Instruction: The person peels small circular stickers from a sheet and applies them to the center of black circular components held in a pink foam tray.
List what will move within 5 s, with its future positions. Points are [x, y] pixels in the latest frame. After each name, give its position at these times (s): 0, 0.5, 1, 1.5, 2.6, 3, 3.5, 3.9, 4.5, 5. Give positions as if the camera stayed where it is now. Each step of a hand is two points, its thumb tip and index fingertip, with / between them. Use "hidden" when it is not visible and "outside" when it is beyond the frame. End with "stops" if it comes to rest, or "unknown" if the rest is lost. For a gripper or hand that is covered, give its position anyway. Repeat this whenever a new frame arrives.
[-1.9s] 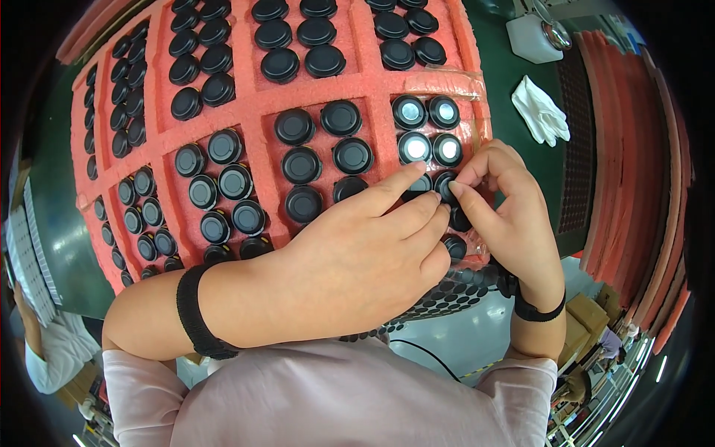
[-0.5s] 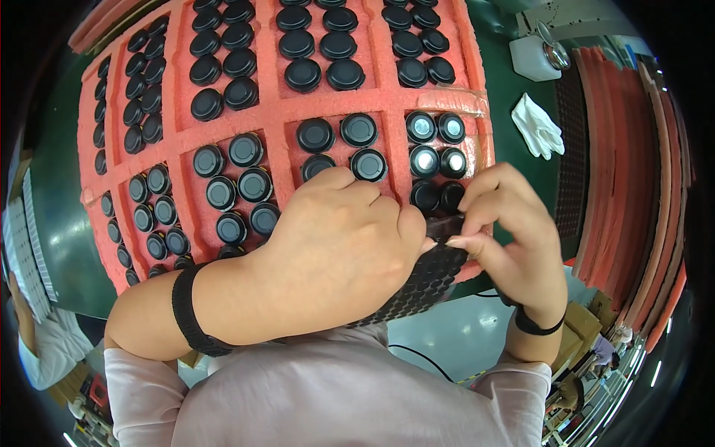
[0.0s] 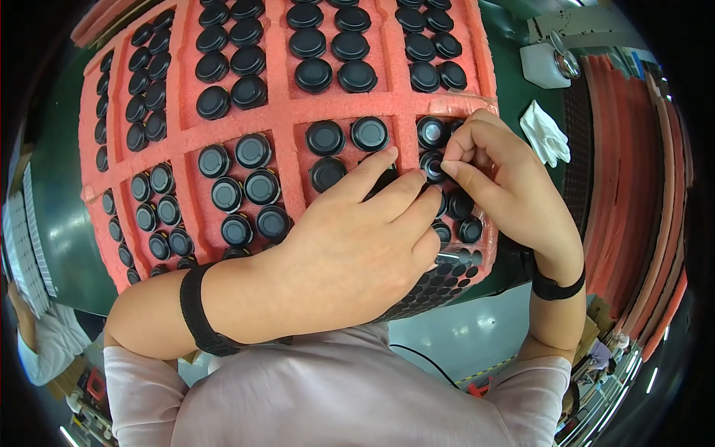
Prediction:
clear sheet of black dot stickers: [436, 285] [435, 283] [435, 283] [436, 282] [421, 294] [461, 295] [441, 298] stops
small round black sticker: hidden hidden hidden hidden [456, 232] [498, 180] [467, 169] stops
left hand: [408, 264]/[407, 238] [409, 261]/[406, 236] [410, 261]/[405, 237] [408, 262]/[410, 236] [404, 239]/[408, 216] [423, 267]/[430, 246] [428, 254]/[431, 234] [432, 254]/[431, 234] unknown
right hand: [450, 169]/[457, 162] [448, 171]/[456, 162] [448, 169]/[458, 160] [472, 207]/[485, 194] [458, 233]/[481, 218] [491, 188]/[505, 179] [474, 174]/[477, 171] [472, 173]/[476, 171] [471, 172]/[475, 164] [481, 163]/[483, 155]

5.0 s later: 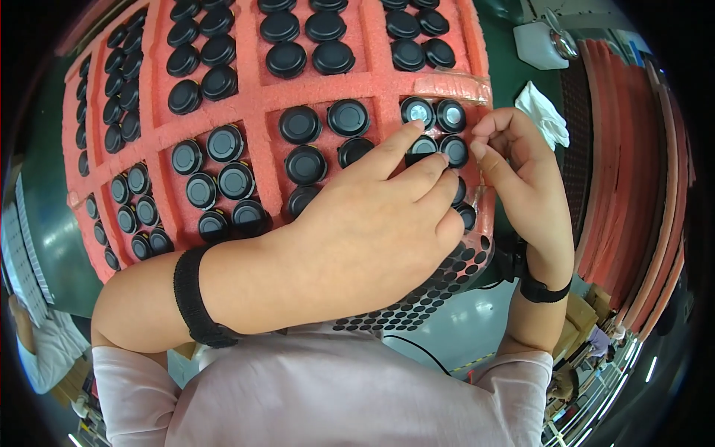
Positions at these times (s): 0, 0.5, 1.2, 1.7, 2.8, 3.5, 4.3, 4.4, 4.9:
clear sheet of black dot stickers: [433, 293] [440, 332] [405, 316] [373, 279] [387, 265] [389, 265] [393, 262] [386, 261] [371, 257]
small round black sticker: hidden hidden hidden [466, 223] [422, 120] [422, 122] [416, 112] stops
left hand: [417, 239]/[423, 219] [410, 303]/[416, 281] [383, 293]/[394, 279] [374, 225]/[372, 200] [376, 216]/[383, 192] [380, 214]/[387, 191] [401, 216]/[403, 166] [397, 217]/[399, 172] [395, 207]/[385, 169]
right hand: [474, 147]/[477, 139] [506, 249]/[515, 235] [466, 283]/[484, 277] [472, 221]/[488, 221] [440, 133]/[448, 125] [441, 133]/[449, 125] [473, 224]/[495, 176] [474, 212]/[497, 168] [424, 191]/[427, 162]

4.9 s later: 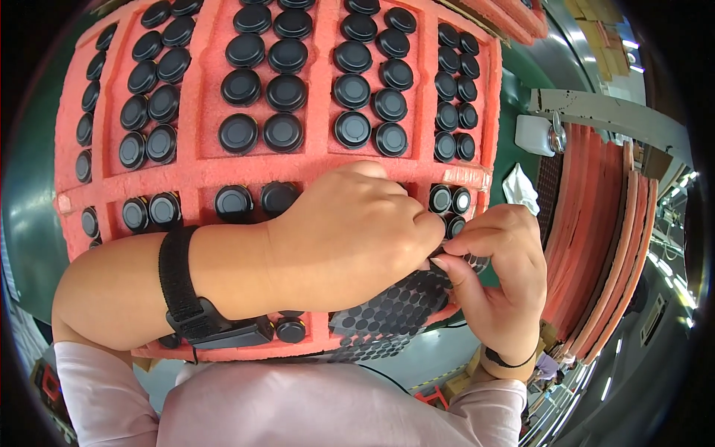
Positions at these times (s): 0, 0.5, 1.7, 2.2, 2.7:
clear sheet of black dot stickers: [393, 308] [391, 307] [428, 315] stops
small round black sticker: [435, 256] [435, 255] [458, 202] stops
left hand: [410, 269]/[410, 239] [406, 270]/[398, 239] [411, 276]/[419, 253] stops
right hand: [438, 262]/[451, 246] [439, 257]/[450, 248] [461, 208]/[469, 206] [461, 209]/[469, 208] [467, 204]/[477, 202]

